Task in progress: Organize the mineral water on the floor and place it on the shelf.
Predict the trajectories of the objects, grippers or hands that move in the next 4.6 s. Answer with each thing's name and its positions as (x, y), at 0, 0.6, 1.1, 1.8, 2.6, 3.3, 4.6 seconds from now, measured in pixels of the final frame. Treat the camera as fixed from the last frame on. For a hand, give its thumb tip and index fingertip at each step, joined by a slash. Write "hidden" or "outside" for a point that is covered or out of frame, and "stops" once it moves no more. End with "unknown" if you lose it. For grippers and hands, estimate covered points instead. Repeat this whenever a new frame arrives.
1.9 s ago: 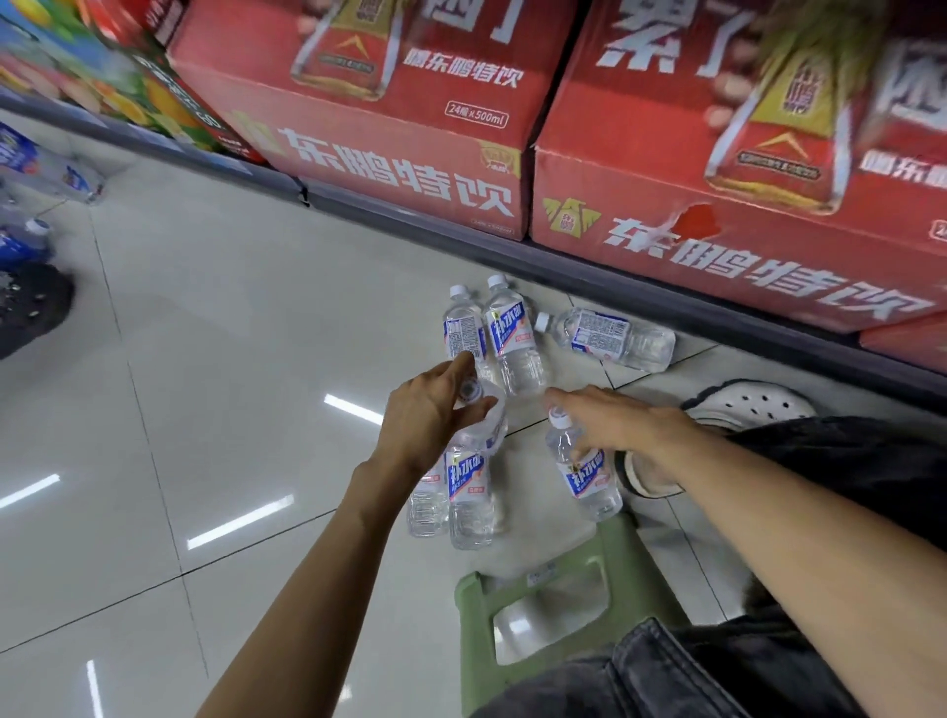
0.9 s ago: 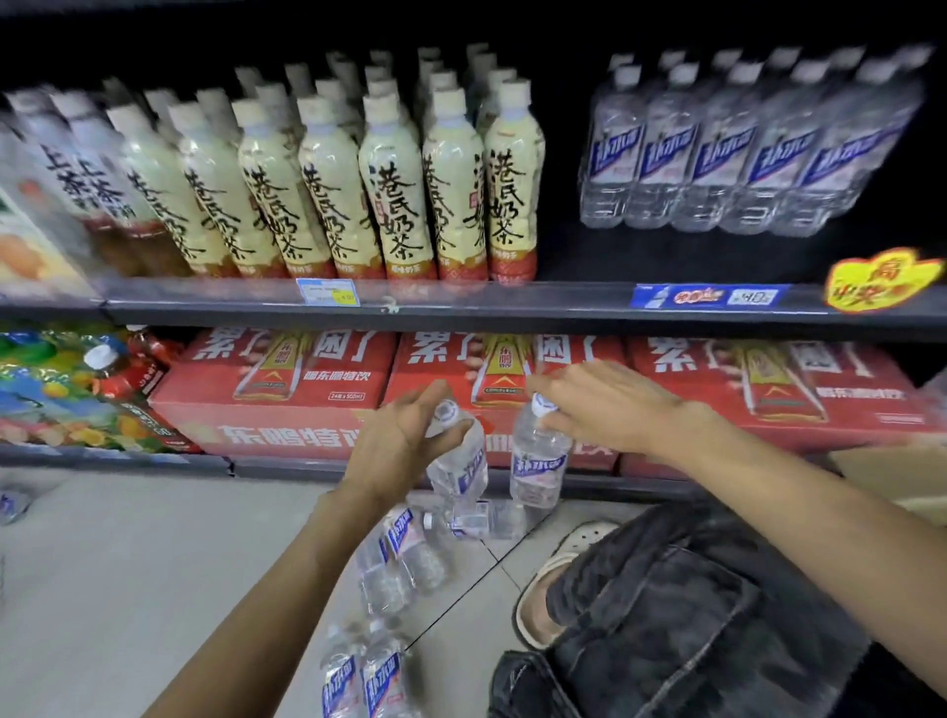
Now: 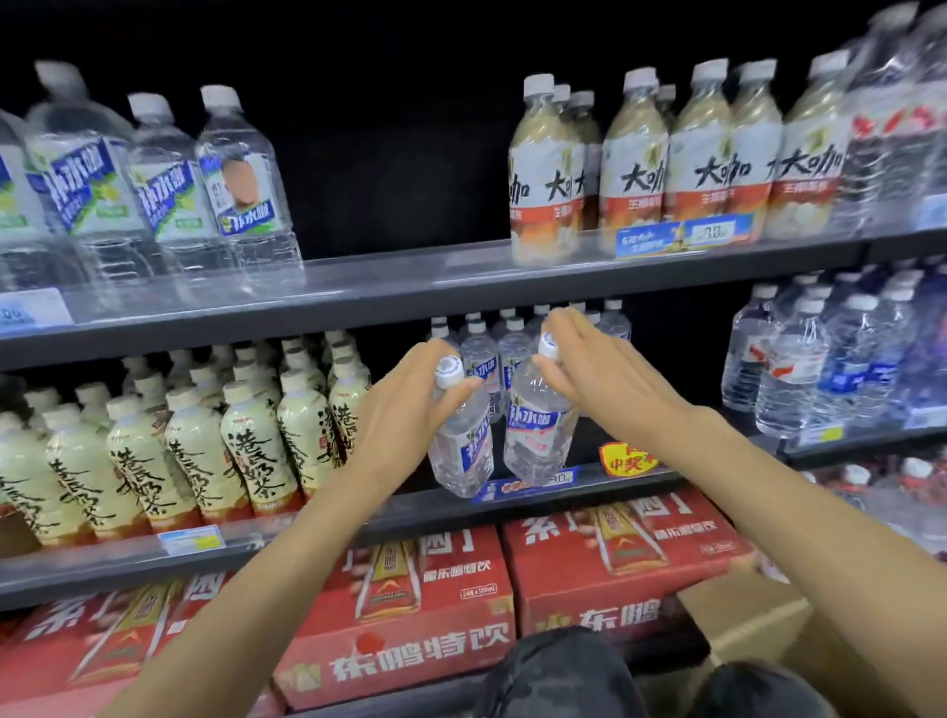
clear water bottle with blue label: (460, 434) (459, 422) (455, 411) stops
clear water bottle with blue label: (537, 419) (510, 417) (493, 404) stops
left hand: (477, 377)/(451, 380) (471, 380)/(456, 362) (459, 363)/(455, 344) (458, 359)/(457, 337) (440, 383)/(445, 343) (301, 598)/(307, 563) outside
right hand: (539, 356)/(560, 352) (510, 384)/(514, 354) (510, 362)/(480, 342) (511, 358)/(477, 337) (498, 382)/(478, 346) (340, 597)/(330, 565) outside

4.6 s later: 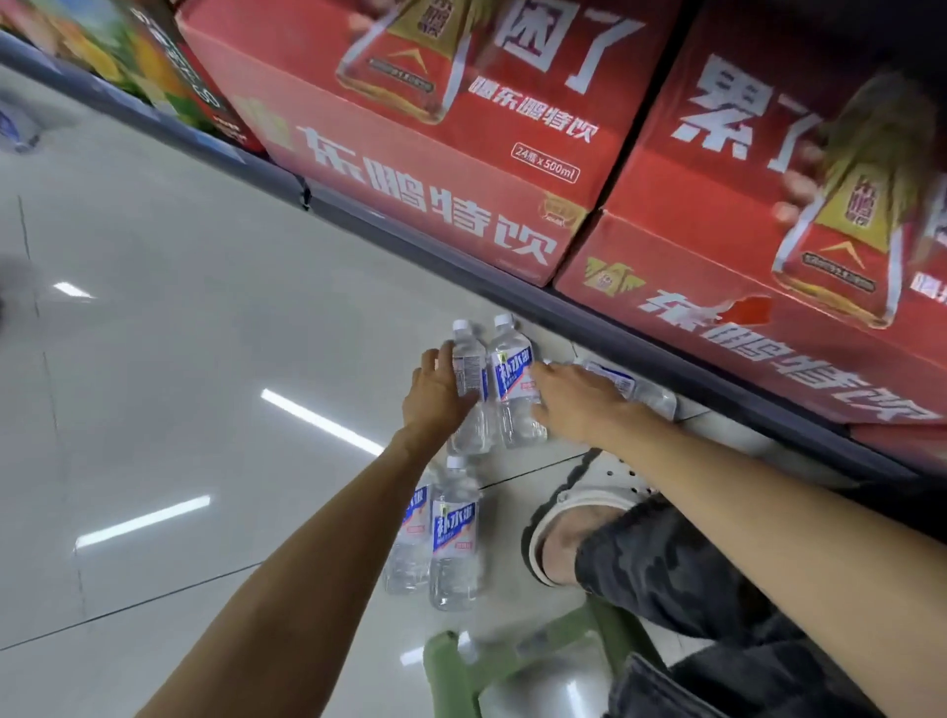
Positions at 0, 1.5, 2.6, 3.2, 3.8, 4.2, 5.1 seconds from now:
clear water bottle with blue label: (469, 388) (446, 408) hidden hidden hidden hidden hidden
clear water bottle with blue label: (515, 380) (515, 415) hidden hidden hidden hidden hidden
left hand: (483, 391)/(455, 345) (472, 393)/(432, 349) unknown
right hand: (533, 400)/(538, 376) (493, 426)/(510, 368) unknown

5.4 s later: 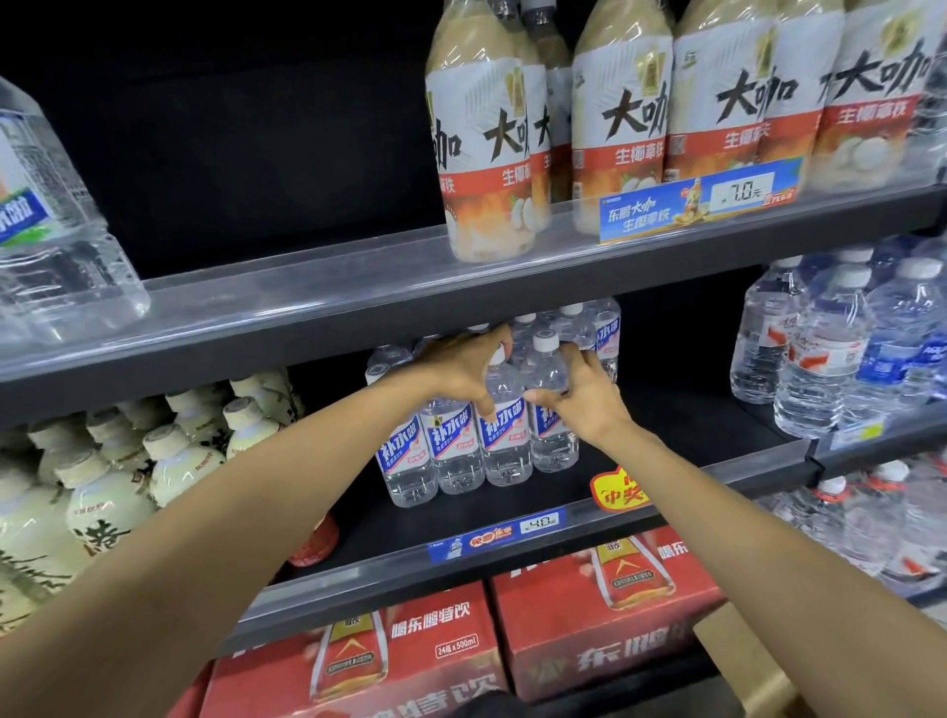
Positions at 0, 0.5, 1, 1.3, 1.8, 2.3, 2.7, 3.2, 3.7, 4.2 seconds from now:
left hand: (495, 421)/(508, 355) (493, 424)/(506, 359) (476, 419)/(498, 341) (405, 474)/(423, 430) outside/(161, 688) outside outside outside outside outside
right hand: (524, 392)/(555, 350) (535, 390)/(553, 350) (548, 423)/(573, 365) (479, 489)/(482, 444) outside/(201, 674) outside outside outside outside outside

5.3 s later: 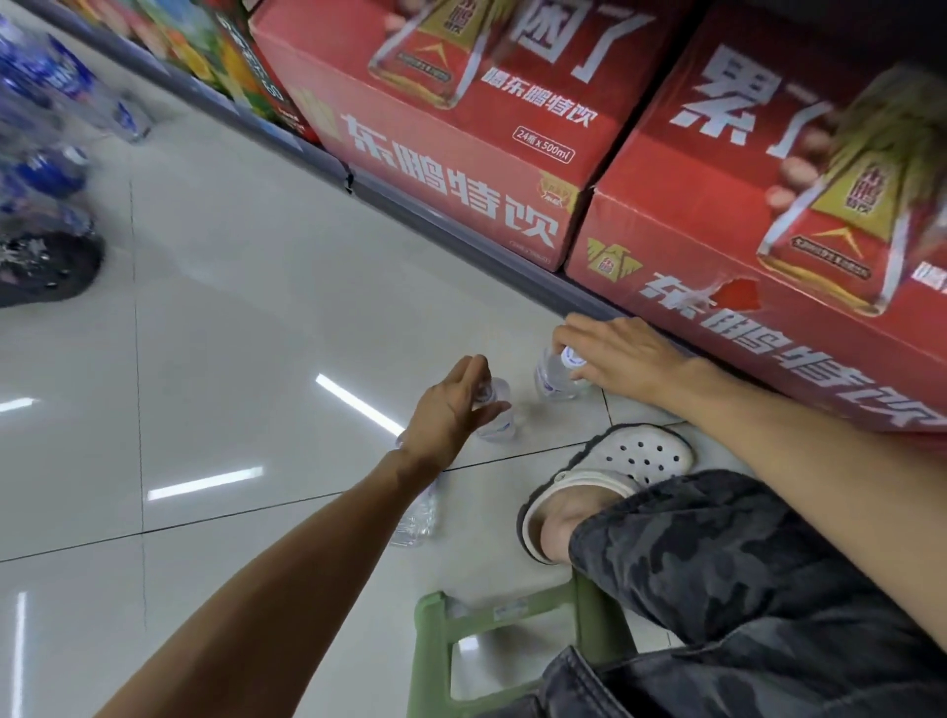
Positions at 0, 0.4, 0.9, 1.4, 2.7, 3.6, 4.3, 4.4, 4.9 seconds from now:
clear water bottle with blue label: (561, 373) (557, 375) (578, 399) (635, 373) hidden hidden hidden hidden hidden
clear water bottle with blue label: (491, 410) (493, 408) (492, 416) (557, 403) hidden hidden hidden hidden hidden
left hand: (505, 403)/(480, 391) (516, 425)/(502, 388) (519, 423)/(505, 383) (586, 364)/(548, 339) unknown
right hand: (573, 372)/(563, 345) (567, 389)/(538, 354) (588, 409)/(549, 375) (643, 380)/(609, 314) unknown

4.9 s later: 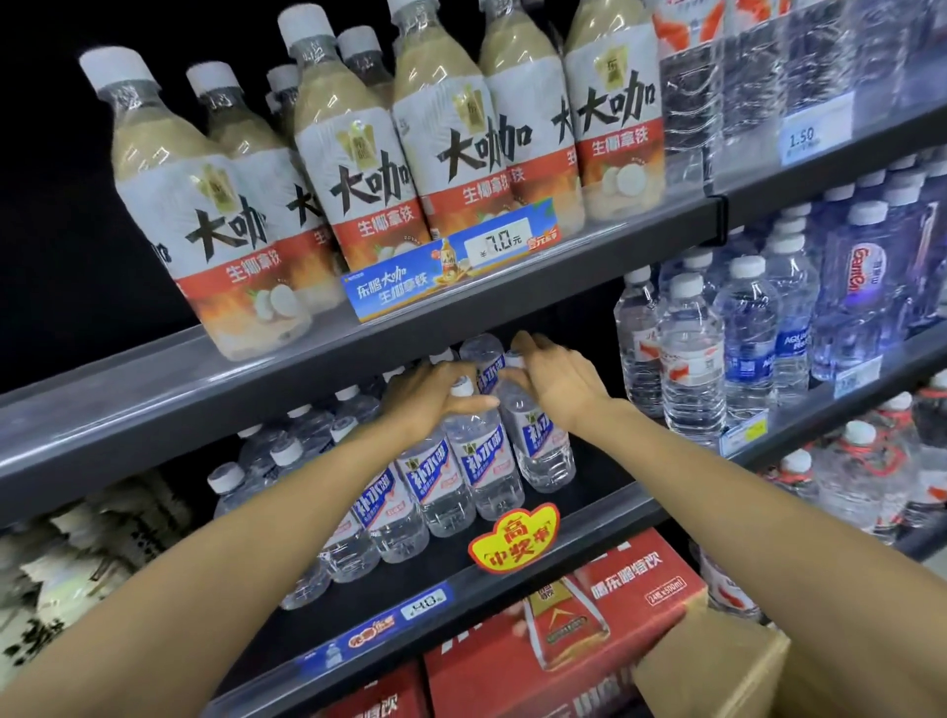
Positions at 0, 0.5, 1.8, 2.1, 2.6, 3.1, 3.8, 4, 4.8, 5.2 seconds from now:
clear water bottle with blue label: (534, 426) (535, 422) (504, 397) (495, 378) stops
left hand: (502, 397)/(479, 384) (509, 374)/(500, 361) (492, 347)/(489, 347) (466, 352)/(470, 348) (294, 516)/(314, 478) outside outside outside outside outside
right hand: (500, 365)/(519, 344) (537, 430)/(530, 357) (515, 400)/(509, 340) (533, 409)/(526, 373) (419, 484)/(413, 452) outside outside outside outside outside

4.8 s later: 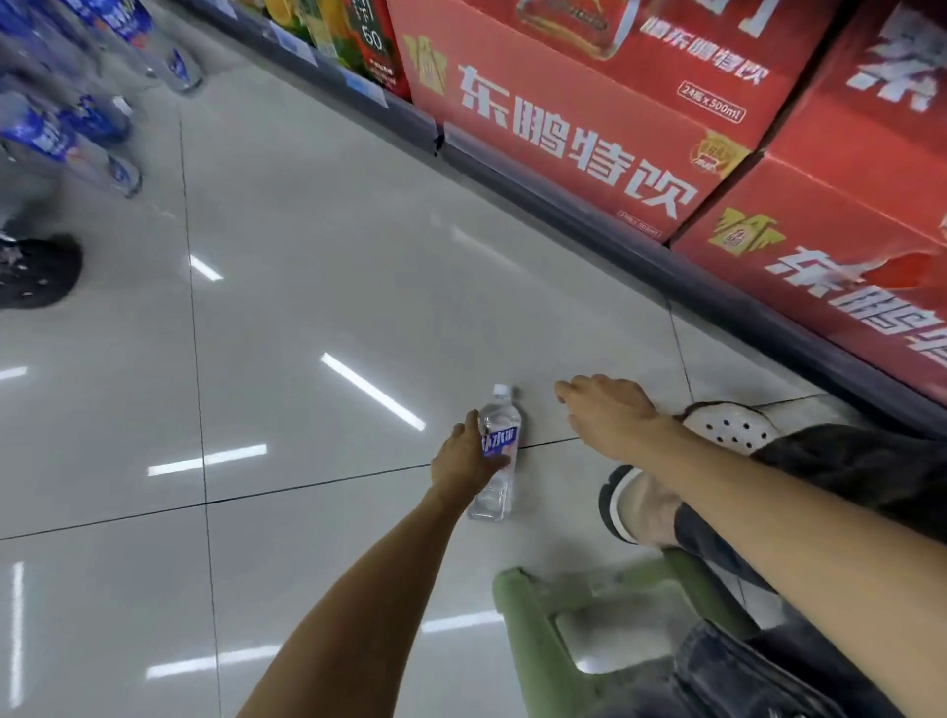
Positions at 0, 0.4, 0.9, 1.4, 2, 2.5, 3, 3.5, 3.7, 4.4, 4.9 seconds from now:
clear water bottle with blue label: (496, 452) (500, 447) (519, 400) (734, 237) hidden hidden hidden hidden hidden hidden hidden
left hand: (502, 460)/(479, 421) (525, 462)/(479, 423) (541, 421)/(494, 365) (702, 278)/(646, 184) unknown
right hand: (583, 402)/(565, 389) (605, 411)/(588, 399) (644, 377)/(625, 362) (897, 222)/(857, 185) unknown

